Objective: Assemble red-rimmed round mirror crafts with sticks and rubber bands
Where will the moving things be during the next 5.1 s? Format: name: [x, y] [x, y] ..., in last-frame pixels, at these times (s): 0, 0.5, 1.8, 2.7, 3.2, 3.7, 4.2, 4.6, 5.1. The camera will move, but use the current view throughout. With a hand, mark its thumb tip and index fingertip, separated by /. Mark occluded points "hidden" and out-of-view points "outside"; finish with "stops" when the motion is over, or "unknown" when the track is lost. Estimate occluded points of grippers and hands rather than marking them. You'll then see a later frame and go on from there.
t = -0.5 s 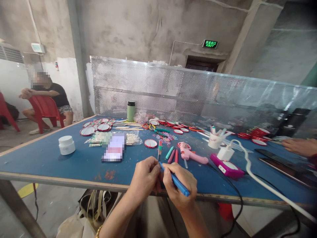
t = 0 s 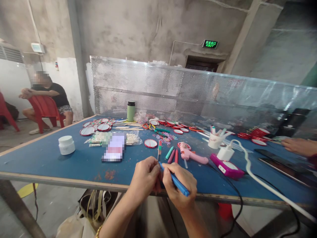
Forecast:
right hand: [167, 170]/[162, 169] [168, 169]/[163, 168] [169, 165]/[164, 164] stops

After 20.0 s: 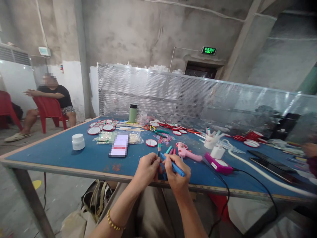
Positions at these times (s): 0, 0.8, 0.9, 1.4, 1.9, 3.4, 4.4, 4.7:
blue marker: [173, 166] [172, 166] [174, 166] [172, 167] [173, 166] [193, 172] [176, 161] hidden
red marker: [174, 151] [174, 151] [174, 151] [174, 151] [174, 151] [174, 151] [174, 151] [168, 155]
right hand: [168, 158]/[164, 157] [167, 158]/[162, 160] [168, 158]/[164, 159] [167, 159]/[162, 161] [168, 158]/[164, 159] [184, 160]/[181, 155] [178, 154]/[177, 158] [175, 155]/[174, 161]

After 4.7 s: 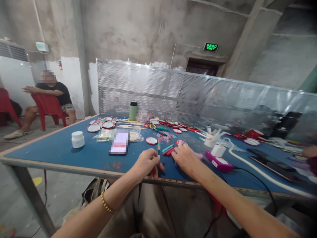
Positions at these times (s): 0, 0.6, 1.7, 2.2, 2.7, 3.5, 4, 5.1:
color-striped wooden stick: [159, 149] [158, 148] [157, 147] [156, 143] [158, 146] [157, 152] [157, 151] [157, 154]
pink marker: [168, 151] [165, 151] hidden hidden [172, 143] stops
red marker: [170, 153] [168, 153] hidden hidden [174, 143] stops
left hand: [164, 157]/[159, 159] [164, 155]/[159, 160] [163, 154]/[158, 159] [159, 151]/[158, 154] [164, 157]/[165, 159] [146, 143]/[153, 142] [148, 145]/[158, 142] [150, 146]/[160, 144]
right hand: [176, 153]/[175, 159] [169, 152]/[165, 148] [152, 146]/[154, 138] [162, 143]/[161, 148] [159, 150]/[163, 155] [164, 154]/[164, 159] [162, 160]/[158, 158] [174, 162]/[168, 157]

